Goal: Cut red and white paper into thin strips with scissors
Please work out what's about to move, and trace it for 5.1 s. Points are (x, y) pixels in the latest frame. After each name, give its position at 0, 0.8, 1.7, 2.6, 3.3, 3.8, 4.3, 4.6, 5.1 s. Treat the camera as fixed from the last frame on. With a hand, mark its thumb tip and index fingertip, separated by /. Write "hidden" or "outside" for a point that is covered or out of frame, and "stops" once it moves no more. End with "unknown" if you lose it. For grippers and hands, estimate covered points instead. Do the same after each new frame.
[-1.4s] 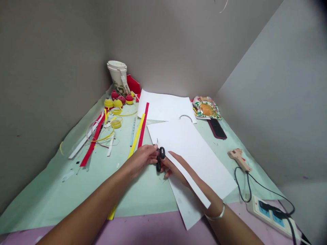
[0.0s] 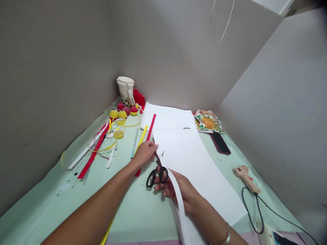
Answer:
black-handled scissors: (158, 170) (163, 176) (168, 180) (186, 166) (187, 170) (200, 163) (211, 163) stops
large white paper sheet: (197, 174) (196, 174) (196, 175) (208, 172) (206, 167) (214, 160) (218, 158) stops
red paper strip with white back: (149, 136) (149, 136) (149, 136) (149, 136) (149, 136) (149, 136) (149, 136) (150, 145) (155, 143)
left hand: (159, 146)/(156, 150) (160, 142)/(157, 147) (162, 143)/(159, 147) (170, 164)/(168, 154) (164, 138)/(166, 141) (191, 214)/(190, 180) (193, 230)/(199, 204) (153, 142)/(152, 144) (146, 157)/(143, 159)
right hand: (162, 174)/(159, 176) (162, 174)/(158, 173) (168, 175)/(163, 169) (189, 168)/(182, 160) (186, 168)/(179, 160) (202, 166)/(193, 155) (215, 170)/(202, 154) (215, 169)/(200, 154) (215, 166)/(201, 154)

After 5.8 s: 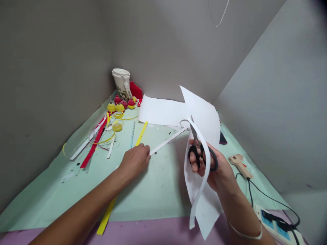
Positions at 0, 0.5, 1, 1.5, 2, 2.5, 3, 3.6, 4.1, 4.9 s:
black-handled scissors: (198, 148) (200, 147) (198, 147) (197, 147) (173, 157) (165, 165) stops
large white paper sheet: (203, 143) (205, 142) (204, 142) (202, 142) (193, 158) (186, 162) stops
red paper strip with white back: (165, 143) (160, 142) (157, 138) (150, 130) (152, 129) hidden hidden hidden hidden hidden
left hand: (149, 154)/(148, 155) (150, 149)/(147, 150) (150, 147)/(146, 146) (151, 135)/(148, 135) (154, 130)/(155, 136) (156, 136)/(151, 144) (156, 136)/(152, 147) stops
right hand: (202, 152)/(191, 142) (202, 154)/(192, 142) (200, 154)/(191, 143) (198, 151)/(190, 142) (173, 154)/(166, 150) (161, 161)/(156, 158) (161, 160)/(156, 157) (160, 165)/(156, 157) (159, 166)/(156, 159) (158, 167)/(155, 158)

